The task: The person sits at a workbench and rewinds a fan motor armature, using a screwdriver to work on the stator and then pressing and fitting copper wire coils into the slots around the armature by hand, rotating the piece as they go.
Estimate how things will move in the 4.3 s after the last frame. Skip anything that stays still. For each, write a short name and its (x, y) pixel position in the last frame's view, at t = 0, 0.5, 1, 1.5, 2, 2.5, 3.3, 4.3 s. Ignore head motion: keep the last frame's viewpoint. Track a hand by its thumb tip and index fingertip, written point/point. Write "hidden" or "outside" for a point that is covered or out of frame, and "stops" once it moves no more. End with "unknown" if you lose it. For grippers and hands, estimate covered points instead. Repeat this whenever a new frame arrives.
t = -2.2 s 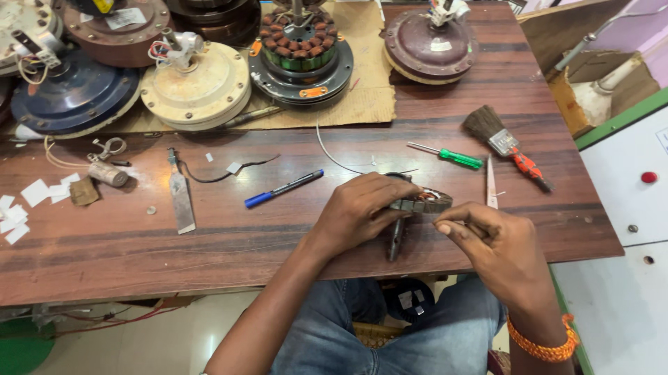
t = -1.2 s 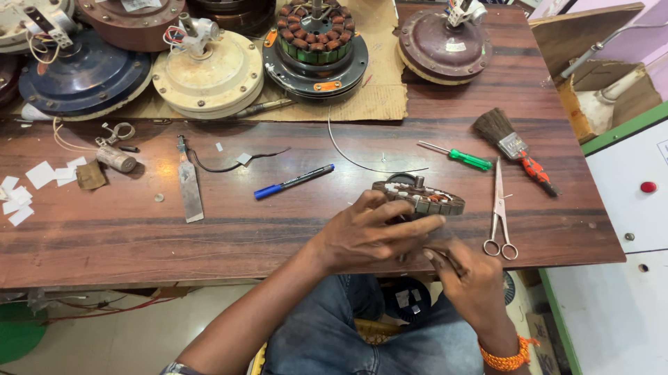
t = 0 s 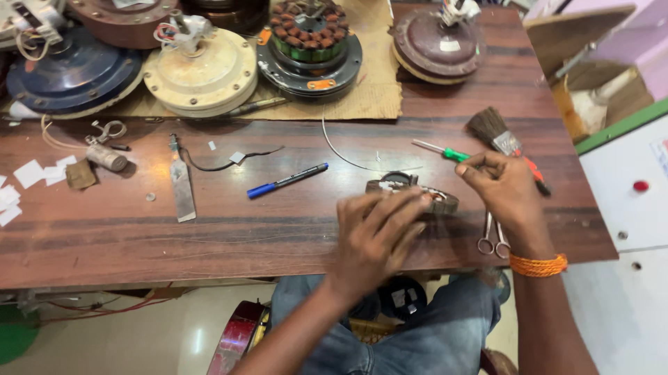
left hand: (418, 226)/(416, 203) (410, 218)/(418, 195) (412, 244)/(430, 218) (403, 226)/(400, 223) (406, 210)/(403, 215) (418, 222)/(439, 181) (408, 226)/(435, 190) (404, 216)/(405, 219)
right hand: (460, 168)/(463, 170) (462, 234)/(457, 227) (420, 256)/(424, 253) (420, 209)/(427, 205) (422, 175)/(425, 172) (467, 189)/(464, 190) (420, 244)/(421, 238) (424, 182)/(426, 178)

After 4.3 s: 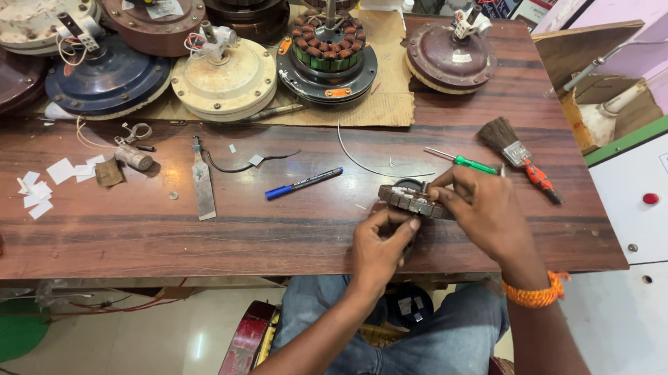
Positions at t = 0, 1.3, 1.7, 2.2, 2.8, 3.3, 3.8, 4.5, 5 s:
fan motor stator with shaft: (416, 202) (429, 209) (423, 206) (415, 201) (422, 204) (433, 207) (433, 205) (415, 204) (423, 206)
left hand: (415, 222)/(416, 225) (424, 234)/(439, 205) (410, 259)/(418, 245) (417, 229)/(414, 227) (420, 219)/(412, 222) (423, 226)/(444, 196) (421, 249)/(442, 223) (419, 231)/(417, 229) (420, 221)/(419, 222)
right hand: (435, 190)/(437, 186) (429, 250)/(436, 246) (436, 273)/(441, 267) (435, 199)/(441, 196) (456, 187)/(457, 186) (477, 228)/(472, 225) (428, 259)/(430, 254) (435, 200)/(442, 196) (452, 185)/(453, 182)

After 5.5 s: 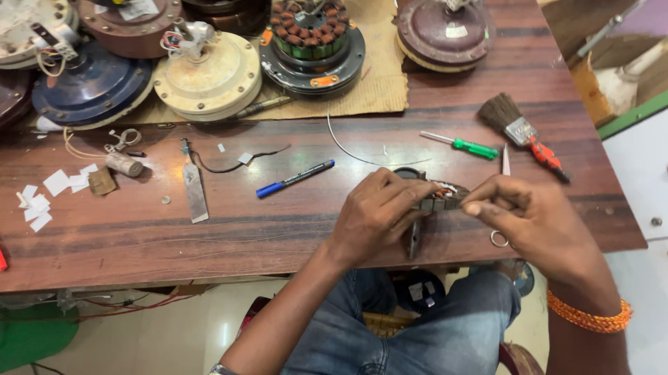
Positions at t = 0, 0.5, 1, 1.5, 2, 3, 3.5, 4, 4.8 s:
fan motor stator with shaft: (429, 196) (423, 196) (416, 191) (414, 192) (419, 193) (425, 196) (420, 189) (412, 188) (425, 195)
left hand: (422, 214)/(437, 184) (407, 217)/(428, 197) (413, 234)/(409, 217) (413, 211)/(411, 211) (420, 213)/(409, 207) (417, 212)/(433, 185) (403, 239)/(408, 229) (414, 212)/(412, 208) (424, 218)/(434, 187)
right hand: (472, 207)/(469, 207) (424, 241)/(424, 232) (434, 228)/(438, 221) (431, 175)/(433, 172) (471, 179)/(473, 179) (427, 246)/(428, 239) (439, 256)/(440, 246) (430, 177)/(431, 171) (495, 178)/(496, 175)

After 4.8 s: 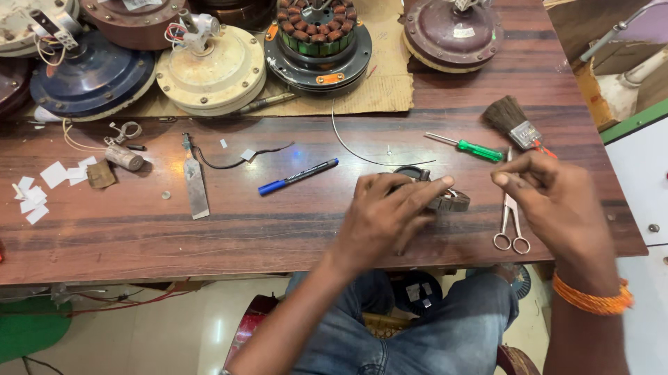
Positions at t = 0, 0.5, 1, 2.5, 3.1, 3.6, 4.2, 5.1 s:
fan motor stator with shaft: (429, 197) (429, 198) (428, 194) (429, 195) (431, 194) (421, 189) (410, 188) (432, 194)
left hand: (427, 220)/(439, 189) (418, 212)/(437, 182) (416, 245)/(441, 227) (430, 221)/(433, 189) (424, 212)/(437, 183) (402, 249)/(414, 229) (409, 211)/(410, 203) (422, 210)/(444, 185)
right hand: (498, 181)/(499, 179) (454, 234)/(451, 232) (422, 251)/(427, 247) (497, 176)/(498, 175) (435, 252)/(440, 249) (432, 254)/(432, 246) (432, 181)/(432, 172) (485, 201)/(482, 204)

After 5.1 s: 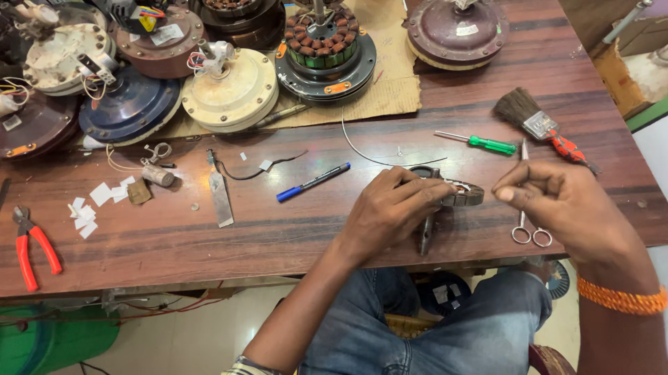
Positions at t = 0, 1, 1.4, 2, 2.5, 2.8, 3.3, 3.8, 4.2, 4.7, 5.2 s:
fan motor stator with shaft: (444, 193) (439, 190) (429, 188) (437, 190) (444, 192) (443, 191) (435, 201) (430, 242) (427, 249) (423, 243) (423, 232)
left hand: (436, 209)/(454, 183) (433, 235)/(434, 225) (432, 214)/(430, 211) (443, 224)/(446, 204) (434, 211)/(450, 177) (434, 212)/(445, 184) (410, 249)/(434, 190) (372, 251)/(392, 206) (430, 281)/(442, 224) (425, 260)/(448, 221) (431, 253)/(453, 211)
right hand: (503, 197)/(500, 199) (477, 244)/(480, 237) (446, 177)/(453, 170) (490, 175)/(490, 175) (475, 216)/(476, 214) (455, 240)/(453, 231) (447, 260)/(441, 252) (444, 300)/(443, 293) (438, 306)/(439, 296) (429, 296)/(426, 284) (433, 283)/(425, 273)

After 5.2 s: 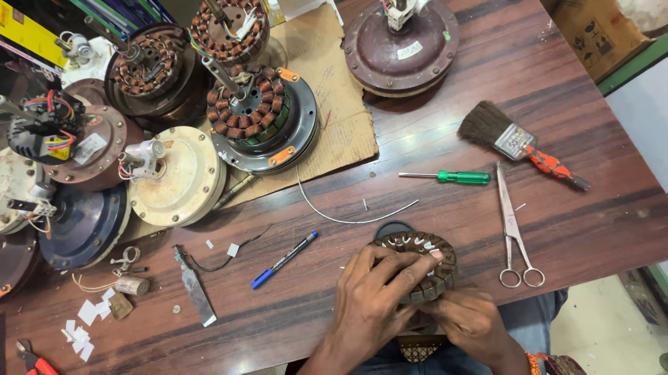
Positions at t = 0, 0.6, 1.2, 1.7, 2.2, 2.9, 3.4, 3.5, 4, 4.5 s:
fan motor stator with shaft: (411, 267) (408, 258) (415, 243) (412, 238) (414, 238) (421, 233) (416, 248) stops
left hand: (420, 300)/(431, 258) (408, 319)/(428, 299) (417, 292)/(417, 278) (424, 271)/(426, 267) (420, 270)/(425, 265) (419, 258)/(422, 257) (417, 268)/(419, 246) (414, 263)/(418, 244) (413, 264)/(417, 241) (405, 267)/(415, 240)
right hand: (435, 308)/(424, 303) (430, 302)/(428, 295) (452, 287)/(452, 280) (429, 236)/(429, 227) (423, 226)/(422, 219) (445, 178)/(448, 174) (489, 187)/(491, 189) (502, 208)/(503, 211) (444, 301)/(450, 293) (459, 280)/(458, 258)

